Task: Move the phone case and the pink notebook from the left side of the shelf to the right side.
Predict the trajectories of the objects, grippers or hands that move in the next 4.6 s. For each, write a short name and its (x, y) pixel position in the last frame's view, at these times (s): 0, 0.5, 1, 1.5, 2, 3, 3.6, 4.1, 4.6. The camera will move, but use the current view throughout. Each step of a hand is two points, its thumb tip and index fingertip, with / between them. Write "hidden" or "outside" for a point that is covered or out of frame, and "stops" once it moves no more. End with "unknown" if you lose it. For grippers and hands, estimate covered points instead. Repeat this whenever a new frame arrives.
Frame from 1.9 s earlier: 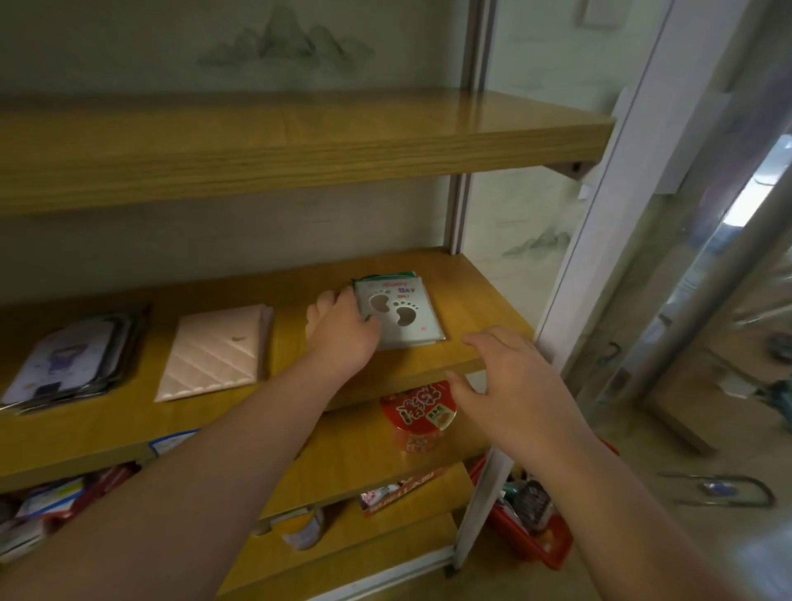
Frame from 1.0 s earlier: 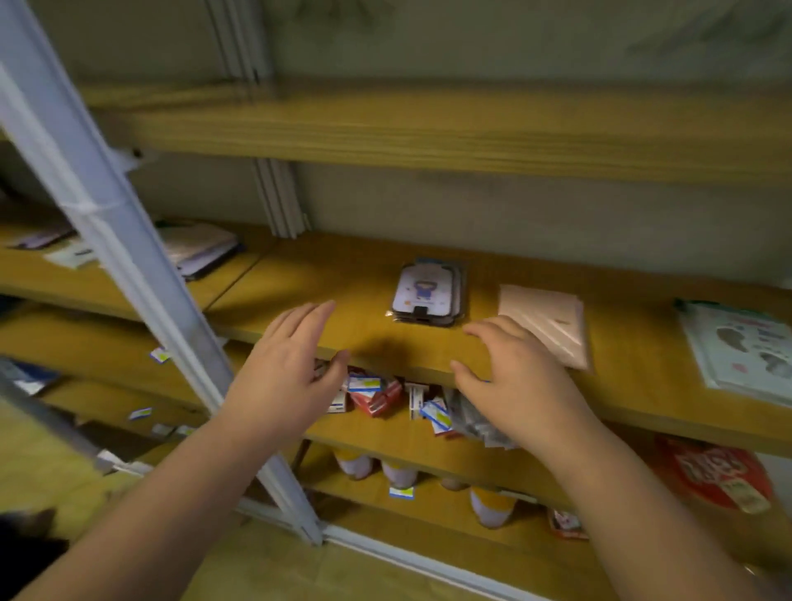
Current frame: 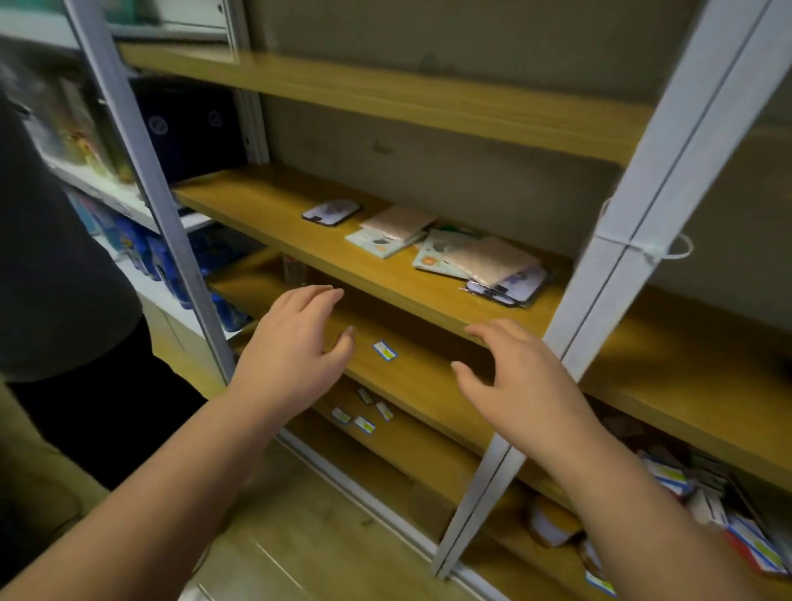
purple cartoon phone case: (332, 212) (332, 212) (332, 212) (338, 210) (331, 221) (303, 210) (315, 210) (357, 245) (492, 358)
pink quilted notebook: (397, 222) (397, 222) (397, 222) (397, 222) (397, 222) (392, 218) (410, 207) (433, 255) (659, 437)
left hand: (354, 325)/(341, 284) (310, 252)/(298, 224) (332, 222)/(318, 203) (345, 226)/(320, 210) (324, 216)/(321, 207) (290, 206)/(291, 195) (305, 212)/(307, 203) (344, 250)/(345, 235) (463, 370)/(472, 345)
right hand: (452, 359)/(459, 321) (401, 264)/(409, 246) (377, 246)/(391, 230) (360, 244)/(375, 229) (369, 250)/(387, 236) (385, 232)/(399, 242) (421, 223)/(417, 223) (457, 286)/(443, 271) (732, 532)/(669, 463)

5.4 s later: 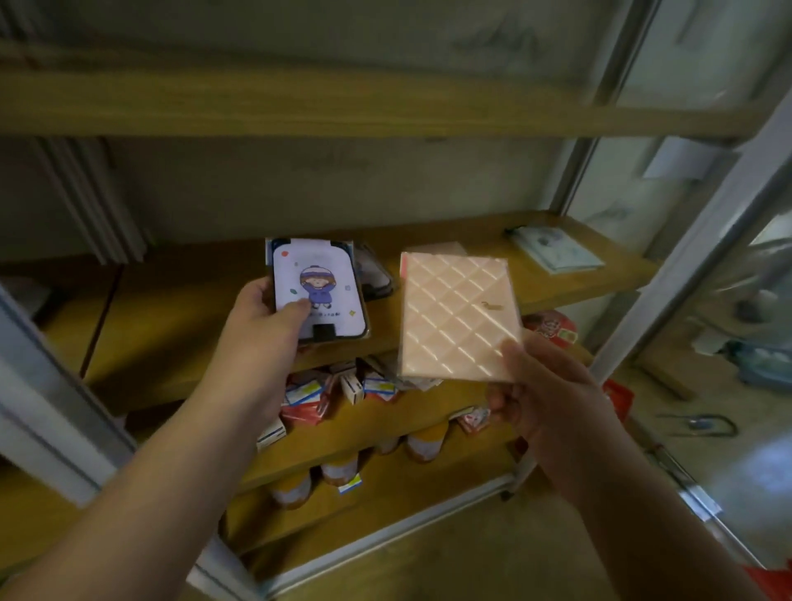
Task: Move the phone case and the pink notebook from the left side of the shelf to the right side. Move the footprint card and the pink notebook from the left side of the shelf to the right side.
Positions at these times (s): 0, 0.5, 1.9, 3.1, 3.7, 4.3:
purple cartoon phone case: (318, 289) (354, 266) stops
pink quilted notebook: (459, 316) (464, 285) (446, 265) stops
left hand: (302, 293)/(284, 271) (344, 262)/(339, 243) (355, 284)/(339, 271) outside outside outside
right hand: (503, 347)/(479, 345) (496, 304)/(480, 304) (454, 267)/(447, 250) outside outside outside

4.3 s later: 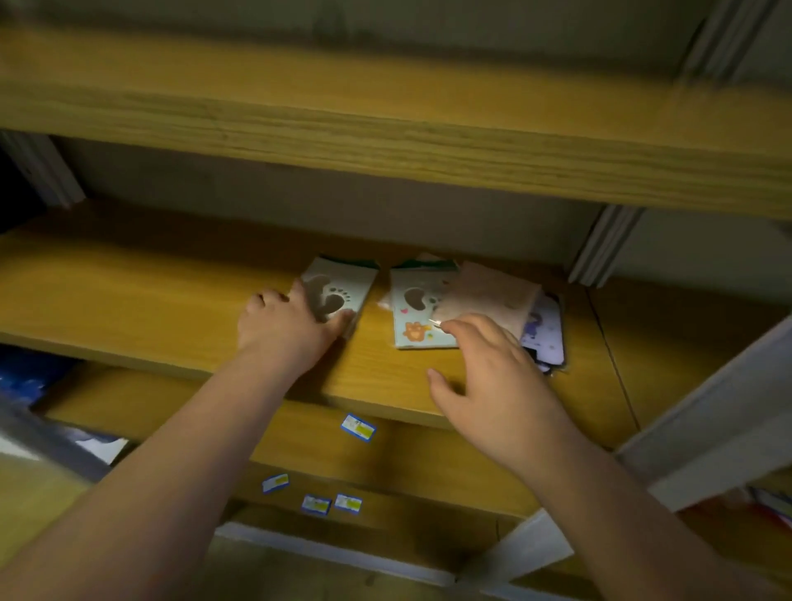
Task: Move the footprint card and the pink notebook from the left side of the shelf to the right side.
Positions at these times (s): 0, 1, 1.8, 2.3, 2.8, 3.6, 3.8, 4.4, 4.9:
footprint card with orange label: (334, 295) (333, 313) (337, 308) (402, 385) outside outside outside outside outside
pink quilted notebook: (488, 301) (476, 304) (486, 305) (571, 441) outside outside outside outside outside
left hand: (349, 309)/(295, 278) (313, 315)/(298, 294) (320, 310)/(299, 289) (385, 391)/(363, 367) outside outside outside outside outside
right hand: (428, 363)/(439, 313) (464, 315)/(501, 333) (510, 304)/(516, 308) (638, 443)/(622, 436) outside outside outside outside outside

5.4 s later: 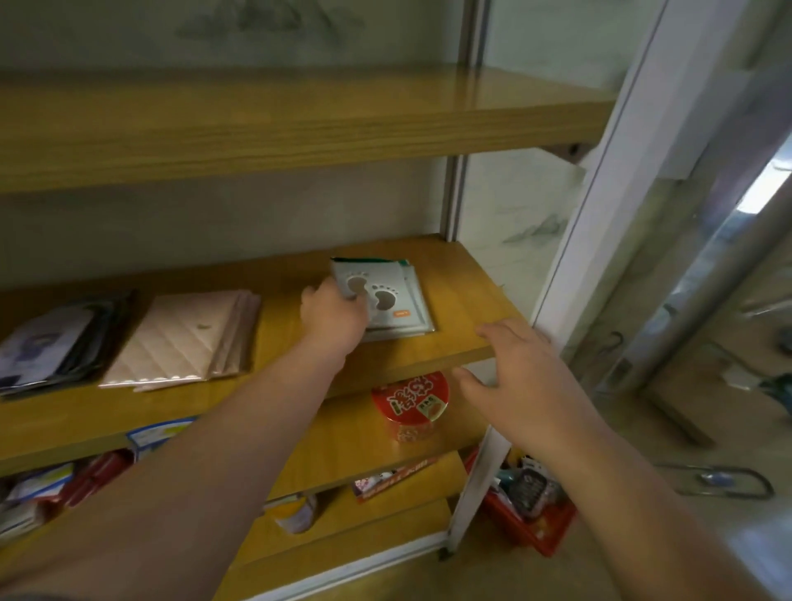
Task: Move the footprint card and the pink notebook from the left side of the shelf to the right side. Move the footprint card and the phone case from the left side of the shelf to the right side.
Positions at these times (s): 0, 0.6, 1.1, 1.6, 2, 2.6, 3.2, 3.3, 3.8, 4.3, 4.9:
left hand: (358, 286)/(338, 283) (238, 359)/(220, 313) outside outside unknown
right hand: (451, 364)/(471, 321) (323, 357)/(341, 303) (64, 434)/(100, 368) outside outside outside outside outside outside outside outside

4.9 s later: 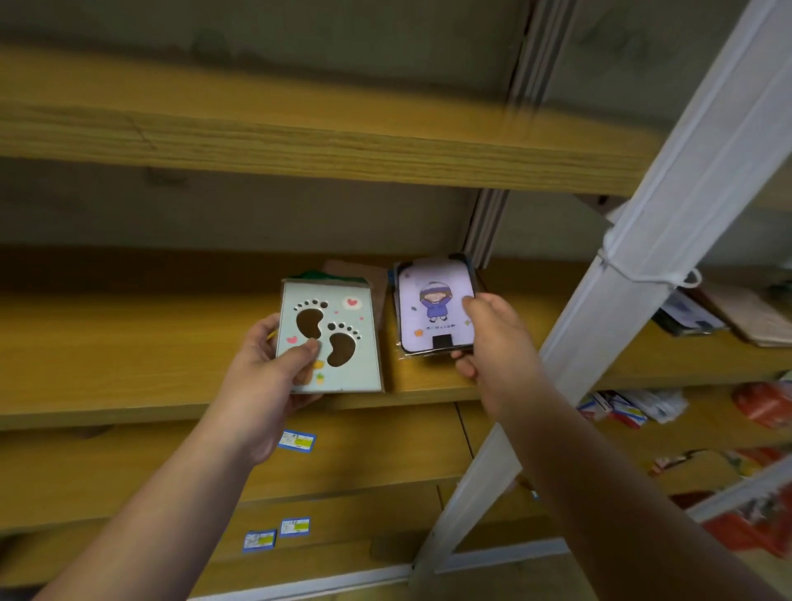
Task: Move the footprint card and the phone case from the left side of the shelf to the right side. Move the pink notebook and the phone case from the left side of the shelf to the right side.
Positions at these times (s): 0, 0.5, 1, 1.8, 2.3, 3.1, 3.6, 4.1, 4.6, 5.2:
footprint card with hearts: (329, 335) (404, 383) outside (748, 362) (687, 309) outside outside outside outside hidden
purple cartoon phone case: (436, 305) (550, 370) outside outside (691, 295) (680, 303) stops
left hand: (317, 344)/(293, 313) (382, 392)/(367, 359) (774, 501)/(752, 449) (734, 364)/(706, 335) (679, 313)/(646, 288) outside outside outside outside (713, 476)/(675, 431)
right hand: (466, 300)/(458, 297) (599, 361)/(582, 362) outside outside (705, 287)/(710, 300) outside outside outside outside (781, 419)/(751, 378)

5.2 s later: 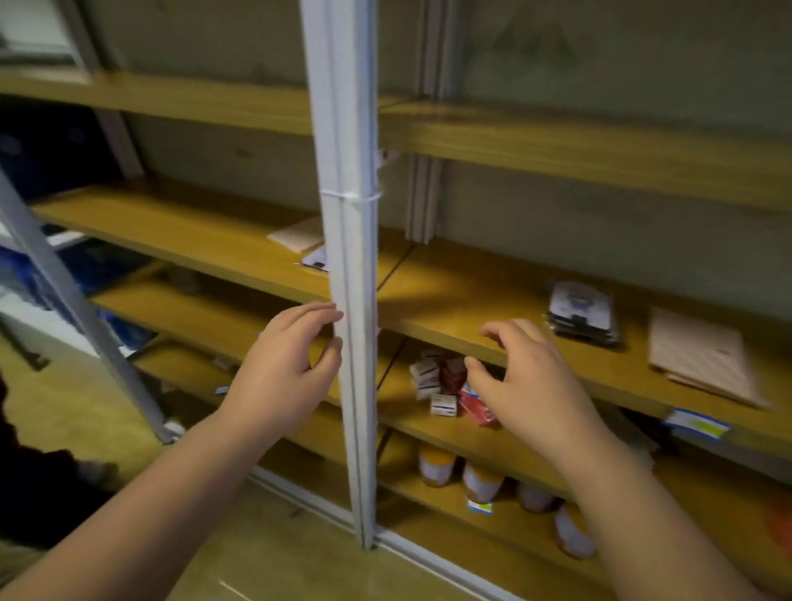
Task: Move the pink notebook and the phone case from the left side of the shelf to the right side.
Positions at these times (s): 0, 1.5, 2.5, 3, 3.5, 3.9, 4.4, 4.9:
pink quilted notebook: (298, 233) (322, 238) (290, 240) (268, 254) (261, 260) (245, 258) (262, 275) (440, 344)
purple phone case with blue header: (317, 258) (317, 258) (333, 247) (329, 254) (317, 262) (274, 251) (320, 315) (593, 443)
left hand: (338, 340)/(342, 311) (293, 234)/(283, 228) (258, 223)/(251, 211) (226, 238)/(220, 220) (217, 246)/(208, 228) (191, 244)/(190, 230) (194, 276)/(203, 248) (413, 350)/(410, 318)
right hand: (465, 354)/(476, 324) (267, 270)/(290, 252) (310, 249)/(358, 249) (300, 265)/(360, 251) (319, 251)/(330, 254) (295, 247)/(288, 237) (355, 319)/(340, 299) (658, 465)/(642, 434)

